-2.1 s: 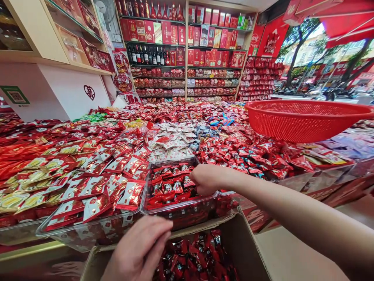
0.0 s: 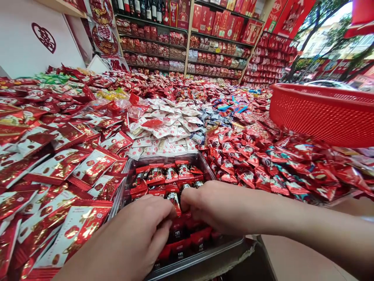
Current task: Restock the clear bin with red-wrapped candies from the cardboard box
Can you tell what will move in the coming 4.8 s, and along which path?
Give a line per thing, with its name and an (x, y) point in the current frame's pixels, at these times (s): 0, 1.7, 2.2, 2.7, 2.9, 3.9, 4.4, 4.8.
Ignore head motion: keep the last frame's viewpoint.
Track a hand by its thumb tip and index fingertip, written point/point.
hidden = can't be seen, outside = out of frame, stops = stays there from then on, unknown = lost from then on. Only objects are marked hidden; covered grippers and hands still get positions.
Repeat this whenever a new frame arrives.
red and black wrapped candy: hidden hidden hidden hidden outside outside outside (223, 210)

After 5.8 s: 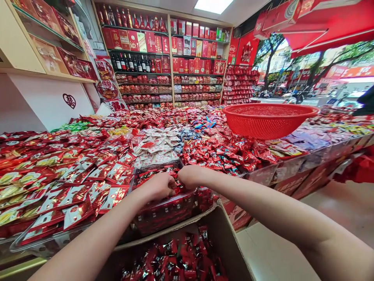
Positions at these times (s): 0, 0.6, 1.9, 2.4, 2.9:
right hand: (186, 187)/(182, 184) (188, 187)/(185, 187) (187, 262)/(187, 264) unknown

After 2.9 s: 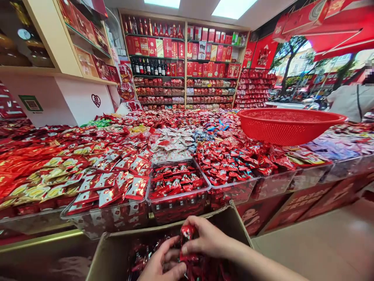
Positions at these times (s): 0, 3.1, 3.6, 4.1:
right hand: (184, 258)/(185, 241) (160, 183)/(164, 187) (160, 177)/(168, 181) (179, 255)/(182, 253)

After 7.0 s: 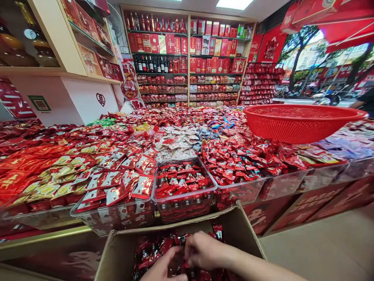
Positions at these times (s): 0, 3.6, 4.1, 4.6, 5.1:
red and black wrapped candy: hidden hidden hidden (179, 234) (184, 220)
right hand: (192, 267)/(189, 267) (186, 193)/(184, 197) unknown

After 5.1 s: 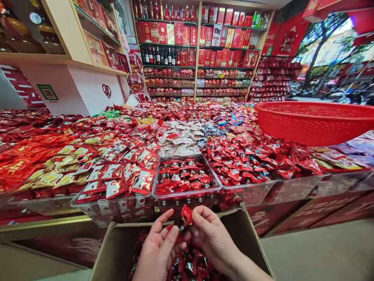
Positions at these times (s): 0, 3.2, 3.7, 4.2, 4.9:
red and black wrapped candy: hidden hidden hidden (188, 254) (185, 233)
right hand: (193, 216)/(194, 222) (196, 193)/(195, 196) (195, 268)/(194, 257) (191, 258)/(190, 251) (190, 231)/(194, 234)

